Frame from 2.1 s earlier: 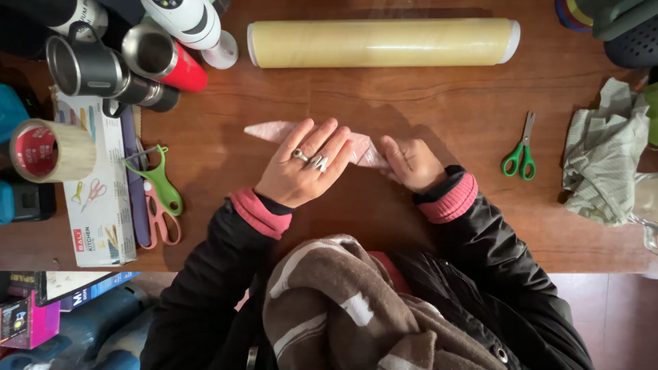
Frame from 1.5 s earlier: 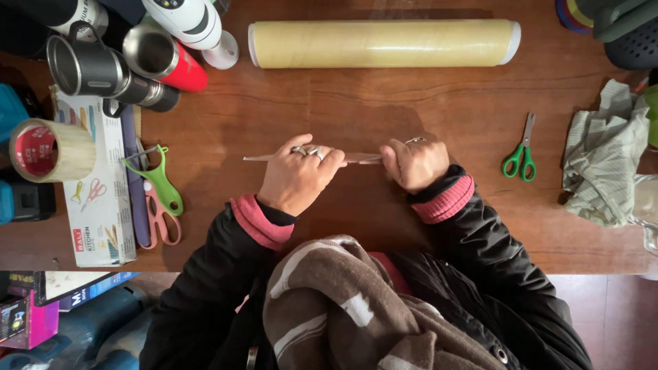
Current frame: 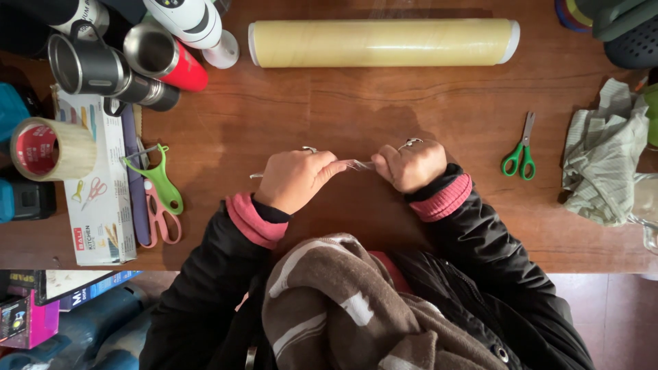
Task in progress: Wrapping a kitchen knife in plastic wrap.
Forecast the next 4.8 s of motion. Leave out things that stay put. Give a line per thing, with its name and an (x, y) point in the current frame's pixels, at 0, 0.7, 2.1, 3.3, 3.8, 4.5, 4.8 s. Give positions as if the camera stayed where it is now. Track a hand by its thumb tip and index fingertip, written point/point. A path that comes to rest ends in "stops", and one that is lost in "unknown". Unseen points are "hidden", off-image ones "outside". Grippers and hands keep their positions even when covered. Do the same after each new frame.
pink kitchen knife: (344, 164) (345, 151) (343, 156) (335, 151) (334, 159) (333, 155) (338, 158)
left hand: (345, 167)/(330, 166) (343, 149)/(344, 139) (332, 147)/(332, 134) (319, 155)/(318, 144) (323, 166)/(317, 140) (333, 172)/(315, 141) (340, 171)/(322, 143)
right hand: (377, 153)/(395, 163) (386, 141)/(396, 166) (389, 140)/(406, 162) (434, 117)/(412, 121) (426, 130)/(408, 127) (424, 134)/(434, 120) (420, 134)/(426, 120)

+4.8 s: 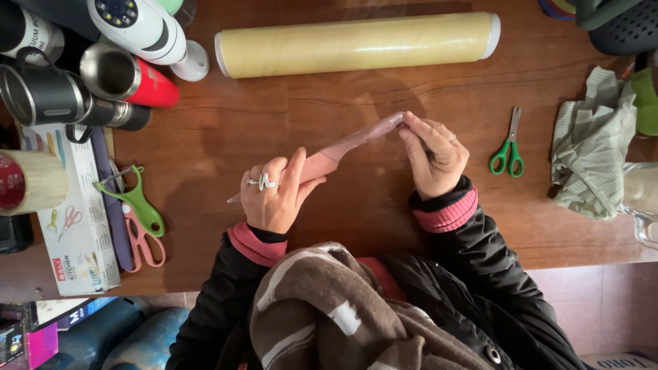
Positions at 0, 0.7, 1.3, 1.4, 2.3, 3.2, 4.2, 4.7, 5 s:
pink kitchen knife: (321, 162) (332, 168) (339, 167) (334, 165) (324, 166) (322, 164) (329, 162) (345, 144) (347, 144)
left hand: (324, 175)/(303, 148) (333, 177)/(315, 155) (341, 187)/(321, 154) (339, 183)/(318, 151) (324, 174)/(307, 150) (324, 173)/(307, 146) (330, 172)/(321, 143) (365, 217)/(343, 139) (371, 218)/(344, 141)
right hand: (401, 131)/(406, 117) (419, 126)/(413, 116) (434, 125)/(400, 97) (435, 126)/(410, 94) (410, 124)/(402, 110) (405, 126)/(401, 110) (377, 156)/(372, 125) (386, 145)/(383, 124) (389, 143)/(386, 124)

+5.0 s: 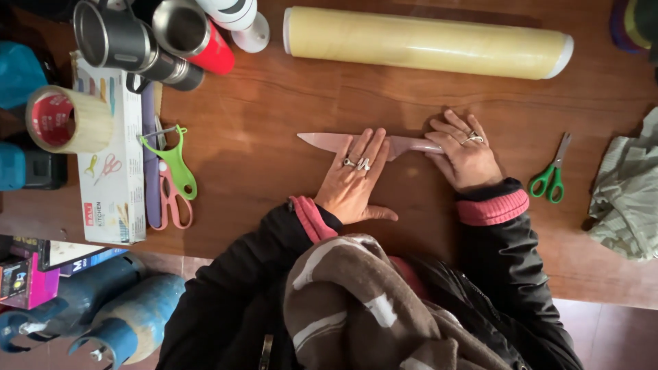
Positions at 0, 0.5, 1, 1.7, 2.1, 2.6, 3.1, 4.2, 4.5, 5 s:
left hand: (396, 223)/(386, 142) (398, 227)/(389, 144) (384, 217)/(364, 134) (351, 206)/(317, 129) (339, 190)/(290, 119) (351, 147)/(345, 120) (356, 142)/(349, 142) (415, 214)/(404, 135) (396, 211)/(379, 131) (367, 218)/(346, 138)
right hand: (426, 153)/(428, 134) (420, 154)/(406, 134) (424, 150)/(404, 135) (425, 151)/(406, 136) (423, 152)/(408, 134) (420, 150)/(421, 131) (422, 150)/(423, 140) (417, 155)/(411, 138) stops

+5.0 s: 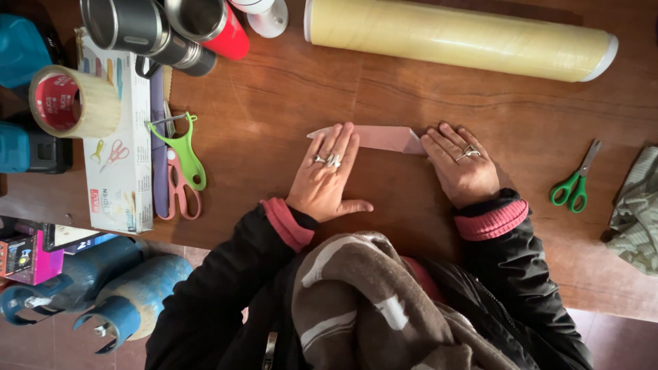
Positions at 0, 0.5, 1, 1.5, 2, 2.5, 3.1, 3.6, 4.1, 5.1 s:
pink kitchen knife: (398, 139) (375, 144) (383, 122) (406, 151) (408, 160) (403, 163) (603, 108) (614, 100) outside (600, 91)
left hand: (374, 216)/(357, 133) (323, 194)/(288, 138) (313, 151)/(285, 118) (329, 142)/(321, 138) (348, 143)/(347, 143) (353, 128)/(357, 119) (364, 124)/(366, 92) (345, 130)/(348, 111) (438, 153)/(440, 117) (381, 158)/(382, 130)
right hand: (427, 154)/(423, 135) (397, 151)/(398, 129) (422, 140)/(428, 126) (441, 162)/(441, 146) (441, 171)/(437, 155) (431, 179)/(418, 173) (571, 148)/(579, 139) (601, 127)/(615, 122) outside (597, 119)/(608, 115)

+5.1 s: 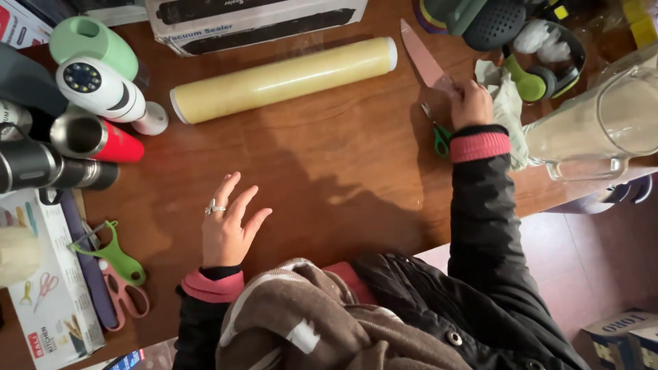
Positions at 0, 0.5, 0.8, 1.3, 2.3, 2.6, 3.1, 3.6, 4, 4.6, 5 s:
pink kitchen knife: (434, 74) (439, 60) (423, 63) (416, 72) stops
roll of plastic wrap: (286, 80) (286, 80) (286, 80) (286, 80) (192, 85) (178, 132) (177, 163) (136, 156) (71, 160) (75, 162) (76, 161)
left hand: (271, 209)/(257, 187) (254, 214)/(238, 194) (237, 196)/(214, 177) (204, 139)/(170, 119) (185, 159)/(160, 132) (171, 176)/(144, 154) (196, 170)/(169, 146) (214, 164)/(183, 138) (214, 166)/(174, 142) stops
right hand: (450, 92)/(457, 86) (454, 75)/(472, 69) (439, 83)/(445, 69) (397, 80)/(405, 55) (399, 103)/(396, 78) (393, 122)/(397, 101) (391, 106)/(392, 88) (339, 139)/(338, 127) (303, 133)/(297, 133) (304, 125)/(298, 122) (303, 125)/(298, 122)

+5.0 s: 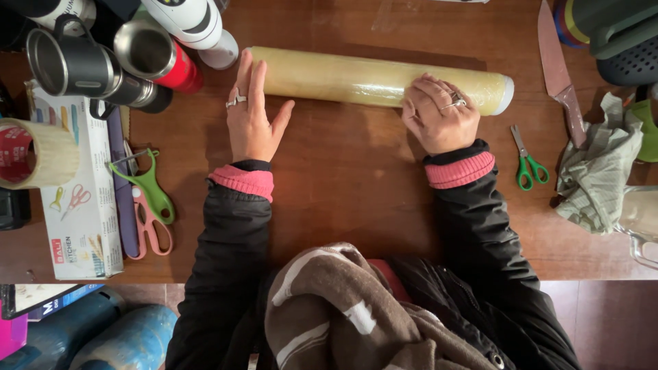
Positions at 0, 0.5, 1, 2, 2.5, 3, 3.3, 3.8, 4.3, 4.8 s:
roll of plastic wrap: (377, 81) (376, 80) (389, 85) (391, 84) (394, 83) stops
left hand: (289, 104)/(263, 63) (285, 100)/(261, 65) (259, 106)/(254, 77) (255, 87)/(258, 78) (246, 87)/(251, 72) (252, 80)/(252, 72) (252, 79)/(252, 72) (251, 93)/(257, 71) (255, 89)/(261, 81) (253, 79)/(256, 82)
right hand: (413, 93)/(412, 88) (413, 85)/(411, 89) (426, 90)/(424, 95) (427, 88)/(426, 91) stops

